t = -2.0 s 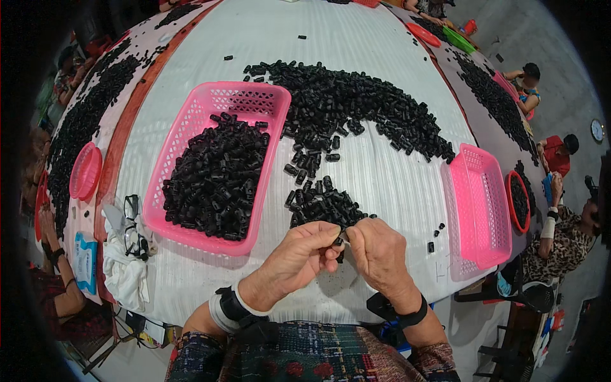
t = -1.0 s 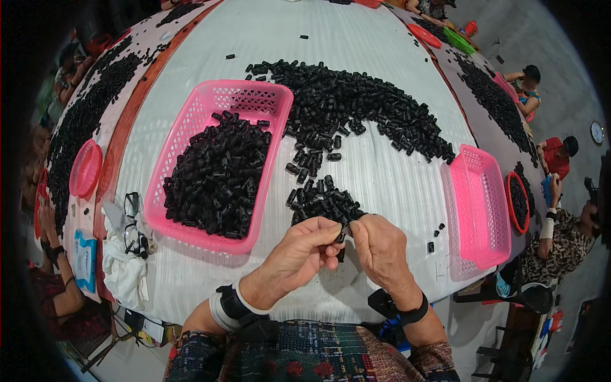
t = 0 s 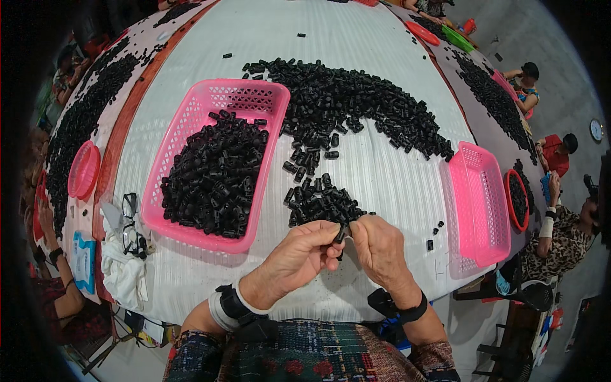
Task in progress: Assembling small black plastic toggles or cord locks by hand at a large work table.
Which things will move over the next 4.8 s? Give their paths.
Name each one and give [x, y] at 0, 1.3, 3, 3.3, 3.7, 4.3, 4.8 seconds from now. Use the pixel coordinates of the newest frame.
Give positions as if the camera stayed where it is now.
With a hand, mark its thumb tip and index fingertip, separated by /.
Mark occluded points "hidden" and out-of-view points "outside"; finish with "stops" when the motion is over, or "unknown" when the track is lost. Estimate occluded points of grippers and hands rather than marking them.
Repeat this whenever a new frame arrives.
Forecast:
small metal blade tool: [348, 237] [360, 247] [377, 261] [372, 244] [336, 258] [371, 249] [360, 261]
black plastic toggle: hidden hidden hidden hidden [337, 247] [357, 234] [345, 231]
left hand: [335, 226]/[339, 233] [335, 223]/[345, 232] [328, 217]/[333, 225] [209, 154]/[231, 147] [232, 163]/[252, 159] [335, 228]/[341, 219] [336, 225]/[347, 227]
right hand: [352, 226]/[358, 232] [340, 247]/[351, 218] [362, 250]/[365, 246] [365, 243]/[367, 238] [343, 262]/[343, 248] [359, 241]/[370, 234] [344, 242]/[353, 224]

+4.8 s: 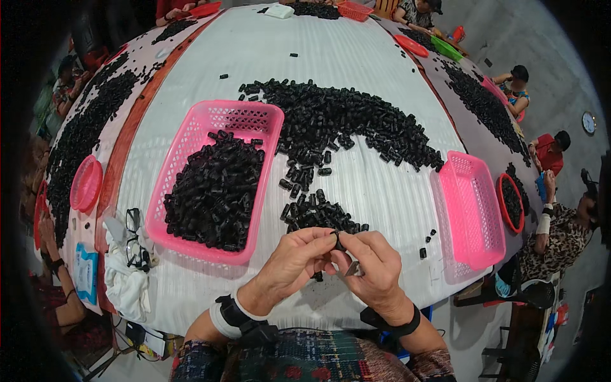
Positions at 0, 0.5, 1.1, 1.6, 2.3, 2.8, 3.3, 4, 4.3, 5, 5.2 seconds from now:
small metal blade tool: [353, 268] [353, 278] [368, 261] [360, 277] [358, 289] [359, 286] [360, 280] [346, 255] stops
black plastic toggle: [338, 242] [338, 246] [340, 244] [338, 247] [340, 253] stops
left hand: [329, 236]/[340, 238] [332, 241]/[343, 244] [332, 235]/[348, 242] [330, 239]/[344, 243] [330, 246]/[341, 246] stops
right hand: [338, 251]/[345, 234] [336, 257]/[345, 247] [339, 259]/[344, 230] [335, 260]/[343, 239] [338, 268]/[345, 253] [337, 265]/[345, 254] [337, 269]/[347, 253] [349, 248]/[352, 250] [347, 248]/[352, 251] [347, 247]/[348, 253] [349, 242]/[350, 246]

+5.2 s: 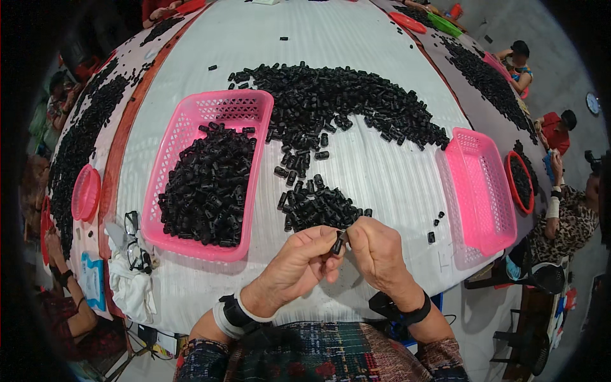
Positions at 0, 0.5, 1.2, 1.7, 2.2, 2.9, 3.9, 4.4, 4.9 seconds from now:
small metal blade tool: [347, 244] [344, 241] [344, 238] [345, 239] [354, 269] [360, 289] [350, 244] [345, 247] [360, 270]
right hand: [349, 231]/[351, 236] [347, 233]/[353, 237] [345, 230]/[351, 235] [346, 233]/[353, 239] [337, 254]/[347, 229] [341, 262]/[348, 253] [351, 243]/[357, 247] [346, 241]/[353, 244] [343, 249]/[351, 230]

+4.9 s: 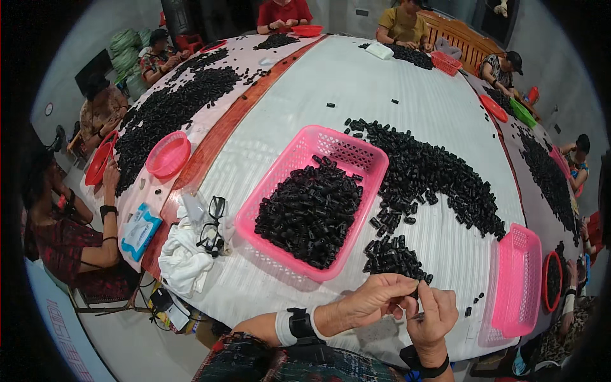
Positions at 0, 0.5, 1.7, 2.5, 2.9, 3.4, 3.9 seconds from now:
small metal blade tool: [418, 316] [421, 324] [408, 302] [430, 307] [417, 317] [420, 320] [419, 314]
left hand: [411, 282]/[416, 289] [411, 284]/[414, 293] [401, 270]/[404, 273] [410, 278]/[418, 287] [405, 278]/[415, 284] stops
right hand: [410, 297]/[424, 284] [414, 300]/[419, 300] [410, 303]/[418, 290] [409, 297]/[422, 270] [408, 295]/[422, 280] [407, 298]/[422, 285] [408, 298]/[426, 278]

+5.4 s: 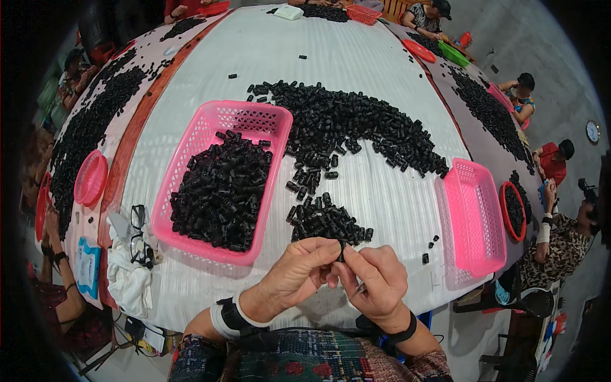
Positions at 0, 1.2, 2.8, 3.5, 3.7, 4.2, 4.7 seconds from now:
small metal blade tool: [362, 287] [369, 286] [348, 256] [346, 257] [346, 257] [348, 258] [351, 250]
right hand: [344, 267]/[350, 248] [341, 271]/[356, 258] [348, 254]/[352, 258] [350, 250]/[355, 254] [349, 250]/[352, 254] [352, 245]/[355, 249] [353, 243]/[358, 249]

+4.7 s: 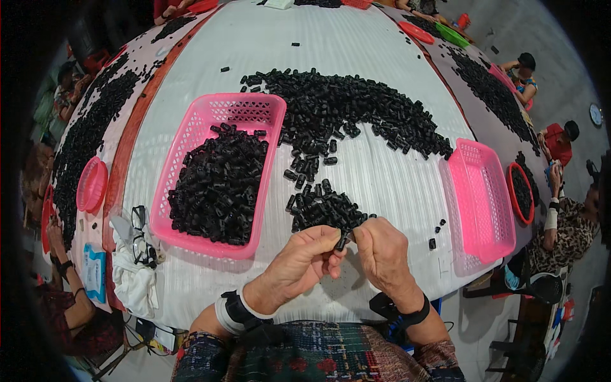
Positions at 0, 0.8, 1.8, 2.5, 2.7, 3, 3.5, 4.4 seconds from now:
small metal blade tool: [352, 239] [352, 244] [361, 285] [360, 248] [339, 266] [322, 270] [348, 254] [365, 268]
black plastic toggle: [342, 242] [344, 240] [344, 245] [231, 165] hidden hidden hidden hidden
black plastic toggle: hidden hidden hidden hidden [325, 266] [323, 259] [350, 242] [340, 240]
left hand: [335, 232]/[340, 239] [336, 231]/[341, 237] [335, 238]/[346, 241] [218, 162]/[234, 166] [197, 166]/[224, 155] [234, 173]/[254, 175] [308, 206]/[321, 209] [328, 230]/[341, 230]
right hand: [354, 231]/[360, 237] [352, 237]/[356, 241] [345, 263]/[347, 247] [364, 249]/[362, 241] [344, 271]/[342, 258] [333, 276]/[331, 259] [351, 257]/[351, 241] [340, 252]/[345, 234]

